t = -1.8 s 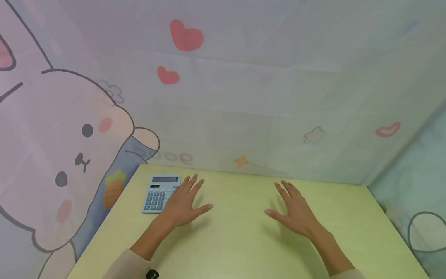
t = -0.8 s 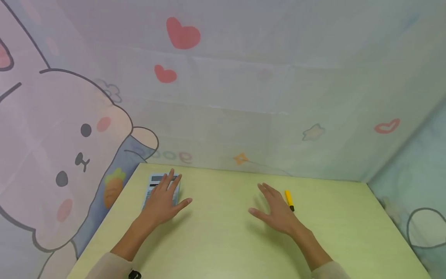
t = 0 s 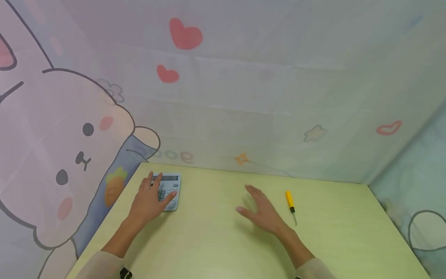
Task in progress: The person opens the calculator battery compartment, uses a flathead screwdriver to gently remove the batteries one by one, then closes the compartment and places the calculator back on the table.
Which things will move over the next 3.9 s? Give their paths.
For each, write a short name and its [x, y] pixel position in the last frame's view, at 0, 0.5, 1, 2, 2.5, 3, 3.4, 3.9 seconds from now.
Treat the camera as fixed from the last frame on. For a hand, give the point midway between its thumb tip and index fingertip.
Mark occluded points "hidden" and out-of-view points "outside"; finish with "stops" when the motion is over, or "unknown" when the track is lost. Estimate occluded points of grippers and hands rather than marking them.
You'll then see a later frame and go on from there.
light blue calculator: [163, 192] [163, 192] [163, 192] [163, 192] [162, 194] [164, 193] [167, 195] [176, 196]
left hand: [170, 181] [165, 178] [162, 175] [154, 173] [151, 174] [149, 176] [153, 176] [164, 176]
right hand: [239, 193] [231, 190] [217, 186] [197, 187] [187, 193] [186, 193] [190, 193] [196, 192]

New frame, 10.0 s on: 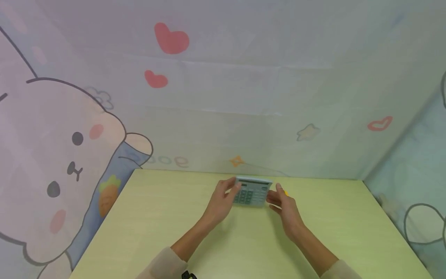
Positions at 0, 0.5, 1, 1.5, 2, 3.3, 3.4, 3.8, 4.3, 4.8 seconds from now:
light blue calculator: [252, 191] [252, 191] [251, 191] [251, 191] [252, 191] [249, 197] [248, 198] [248, 202] [249, 204] [249, 206]
left hand: [235, 178] [236, 181] [233, 181] [235, 182] [234, 184] [232, 191] [232, 192] [230, 196] stops
right hand: [267, 185] [267, 184] [264, 185] [264, 187] [263, 191] [261, 194] [260, 195] [260, 197] [260, 199] [261, 200]

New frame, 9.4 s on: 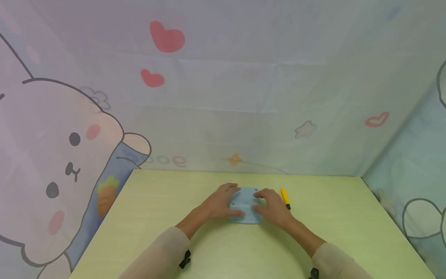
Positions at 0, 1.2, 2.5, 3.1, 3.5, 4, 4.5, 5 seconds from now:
right hand: [250, 197] [242, 201] [242, 199] [241, 199] [241, 199] [241, 199] [242, 198] [248, 197]

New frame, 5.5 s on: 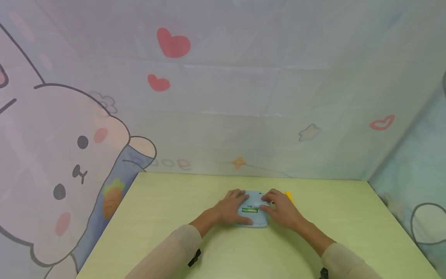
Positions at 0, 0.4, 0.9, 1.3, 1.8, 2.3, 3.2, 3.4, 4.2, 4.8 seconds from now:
light blue battery cover: [262, 204] [266, 204] [269, 205] [271, 206] [273, 209] [274, 214] [274, 217] stops
right hand: [256, 200] [260, 201] [264, 201] [266, 202] [269, 204] [270, 208] [270, 212] stops

